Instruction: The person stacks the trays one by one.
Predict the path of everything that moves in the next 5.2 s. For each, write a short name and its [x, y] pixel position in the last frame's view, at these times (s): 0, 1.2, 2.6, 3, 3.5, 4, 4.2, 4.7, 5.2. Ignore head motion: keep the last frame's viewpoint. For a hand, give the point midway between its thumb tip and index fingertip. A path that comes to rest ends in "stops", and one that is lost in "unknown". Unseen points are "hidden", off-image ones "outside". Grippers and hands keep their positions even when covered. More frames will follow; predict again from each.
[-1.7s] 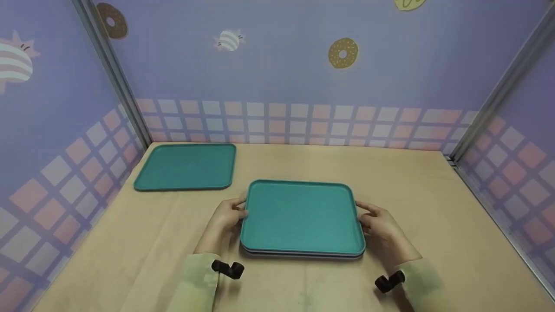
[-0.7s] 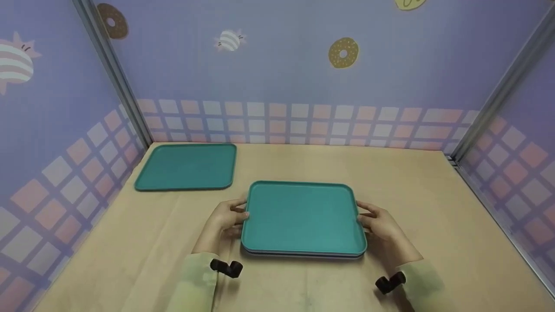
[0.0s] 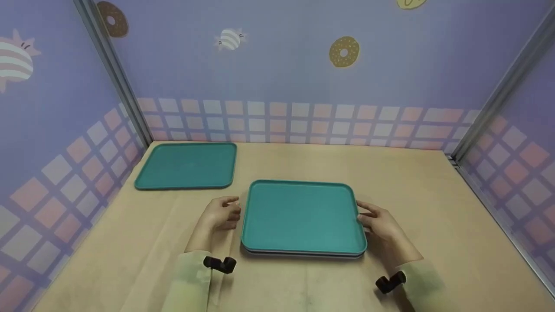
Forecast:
teal plastic tray: [188, 166] [187, 167] [181, 199] [175, 210] [172, 216] stops
left hand: [235, 197] [206, 189] [190, 225] [182, 241] [177, 249] [176, 250] [176, 243] [138, 214] [116, 203]
right hand: [354, 206] [354, 205] [354, 205] [354, 206] [354, 205] [355, 203] [351, 197] [295, 192] [240, 200]

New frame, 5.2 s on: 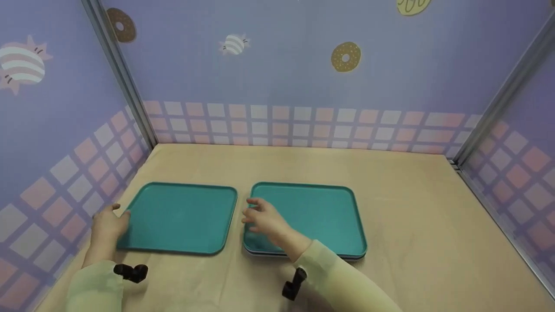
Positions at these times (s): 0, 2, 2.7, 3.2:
teal plastic tray: [175, 218] [187, 210] [217, 197] [247, 194]
left hand: [121, 203] [133, 208] [155, 193] [186, 186]
right hand: [242, 201] [244, 190] [275, 187] [303, 182]

